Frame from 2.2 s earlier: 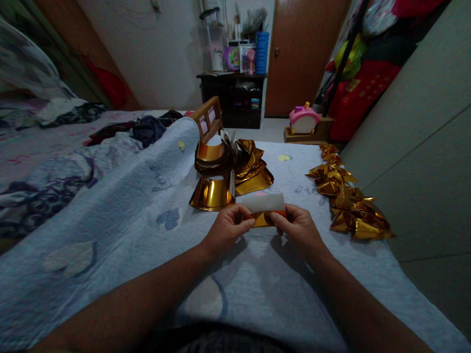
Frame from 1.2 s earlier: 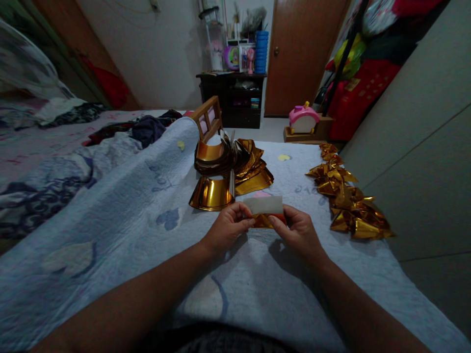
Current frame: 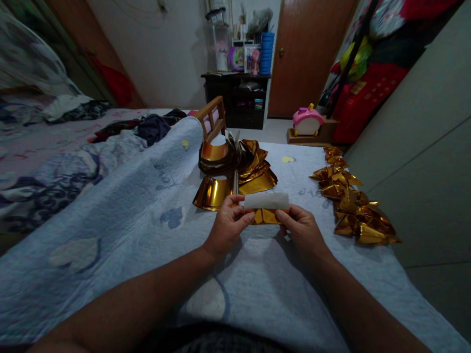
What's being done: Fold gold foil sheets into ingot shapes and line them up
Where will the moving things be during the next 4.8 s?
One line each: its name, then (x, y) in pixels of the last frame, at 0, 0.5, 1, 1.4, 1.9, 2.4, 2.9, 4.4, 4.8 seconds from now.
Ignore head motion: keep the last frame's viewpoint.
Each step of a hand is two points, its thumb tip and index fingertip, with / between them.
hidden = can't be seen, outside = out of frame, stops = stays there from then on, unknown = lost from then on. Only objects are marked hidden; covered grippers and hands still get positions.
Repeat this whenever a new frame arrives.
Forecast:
gold foil sheet with white backing: (266, 209) (264, 209) (263, 209) (266, 212) (265, 214) (265, 218) (268, 220) (265, 219) (263, 218)
left hand: (257, 213)/(245, 200) (256, 214)/(251, 218) (256, 214)/(251, 217) unknown
right hand: (274, 211)/(274, 219) (274, 210)/(274, 218) (274, 211)/(273, 216) (273, 213)/(279, 207) (276, 213)/(277, 208) (278, 219)/(282, 203) (279, 218)/(279, 214) (280, 223)/(285, 211) (277, 217)/(283, 217)

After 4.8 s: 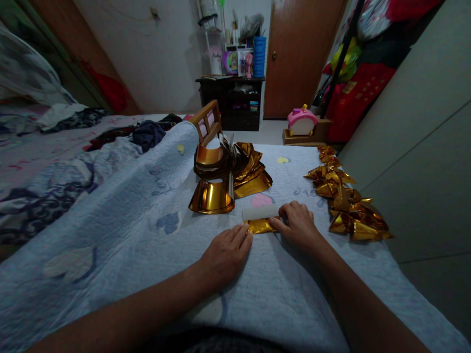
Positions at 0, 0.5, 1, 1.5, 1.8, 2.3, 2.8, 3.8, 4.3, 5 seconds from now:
gold foil sheet with white backing: (260, 220) (261, 221) (261, 221) (262, 218) (263, 216) (266, 210) (263, 212) (257, 220) (262, 227) (265, 225)
left hand: (244, 246)/(252, 236) (235, 214)/(226, 196) (230, 203)/(223, 190) (219, 197)/(218, 191) (219, 198)/(217, 193) (245, 222)/(239, 215) (255, 204)/(253, 209) (251, 210)/(255, 205) (255, 240)/(264, 239) (263, 234)/(261, 238)
right hand: (273, 218)/(280, 218) (273, 222)/(277, 220) (274, 223)/(277, 223) (271, 224)/(271, 220) (271, 223)/(266, 216) (270, 217)/(270, 209) (269, 217)/(271, 203) (259, 233)/(260, 235) (269, 237)/(265, 240) (273, 233)/(270, 240)

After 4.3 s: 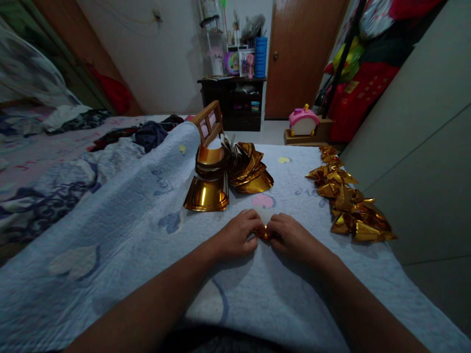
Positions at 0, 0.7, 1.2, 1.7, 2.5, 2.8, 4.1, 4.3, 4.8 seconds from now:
left hand: (256, 240)/(265, 238) (264, 234)/(262, 238) (264, 234)/(263, 237) (265, 232)/(263, 235) (265, 233)/(263, 232) (265, 233)/(263, 231) (260, 235)/(260, 206) (262, 235)/(261, 198) (261, 233)/(263, 198)
right hand: (270, 237)/(266, 240) (274, 233)/(271, 240) (274, 232)/(274, 238) (273, 230)/(275, 237) (273, 229)/(276, 234) (267, 231)/(273, 232) (273, 230)/(272, 208) (270, 233)/(269, 204) (270, 235)/(264, 212)

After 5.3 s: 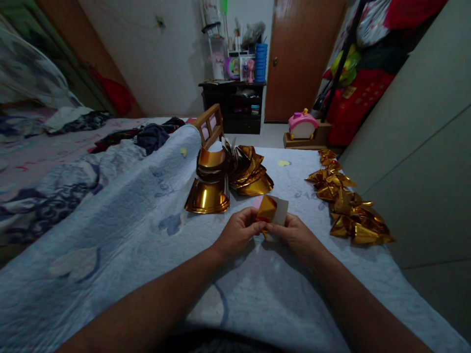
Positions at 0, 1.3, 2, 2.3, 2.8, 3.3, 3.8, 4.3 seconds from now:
gold foil sheet with white backing: (272, 214) (268, 214) (264, 219) (268, 220) (267, 226) (265, 227) (262, 228) (261, 229)
left hand: (271, 225)/(267, 219) (264, 222)/(258, 206) (249, 230)/(265, 221) (259, 232)/(264, 237) (267, 249)/(267, 256) (266, 250)/(267, 254) (260, 246)/(259, 247) (257, 243)/(255, 246)
right hand: (264, 226)/(261, 219) (272, 229)/(271, 221) (274, 220)/(284, 213) (274, 221)/(282, 212) (275, 225)/(275, 226) (275, 240)/(268, 243) (268, 249)/(265, 247) (267, 247)/(264, 247)

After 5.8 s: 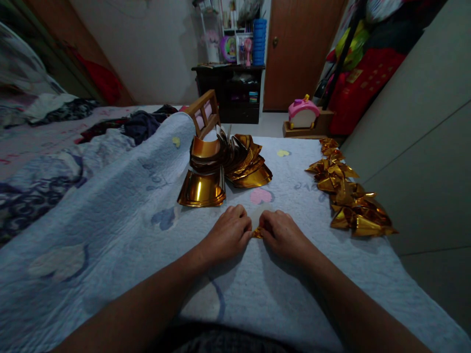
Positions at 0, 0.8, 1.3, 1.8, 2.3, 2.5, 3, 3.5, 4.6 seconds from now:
gold foil sheet with white backing: (255, 227) (256, 229) (255, 229) (254, 228) (257, 229) (257, 229) (263, 224) (261, 221) (255, 217)
left hand: (250, 231)/(249, 235) (250, 232)/(249, 233) (250, 233)/(250, 233) (251, 230)/(250, 231) (251, 233)/(250, 231) (251, 233)/(251, 231) (251, 233)/(251, 226) (253, 234)/(261, 211) (260, 229)/(258, 194)
right hand: (264, 228)/(262, 232) (262, 229)/(261, 233) (261, 229)/(259, 234) (253, 232)/(258, 233) (262, 233)/(258, 231) (267, 235)/(257, 230) (278, 217)/(274, 212) (272, 220)/(274, 222) (264, 220)/(266, 217)

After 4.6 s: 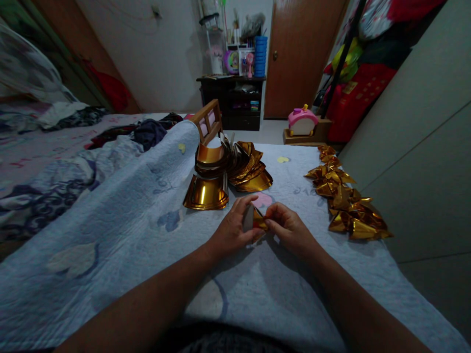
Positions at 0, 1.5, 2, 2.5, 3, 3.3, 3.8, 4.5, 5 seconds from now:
gold foil sheet with white backing: (256, 220) (262, 234) (263, 228) (262, 226) (263, 225) (262, 224) stops
left hand: (261, 231)/(260, 197) (258, 225)/(256, 224) (256, 226)/(259, 225) (254, 224)/(260, 223) (256, 225)/(259, 225) (256, 224)/(259, 225) (246, 233)/(264, 230) stops
right hand: (265, 222)/(267, 219) (264, 225)/(271, 230) (268, 222)/(272, 218) (272, 222)/(272, 223) (272, 219)/(271, 221) (271, 219)/(269, 221) (264, 230)/(260, 227) (259, 239)/(256, 226) (262, 232)/(260, 228)

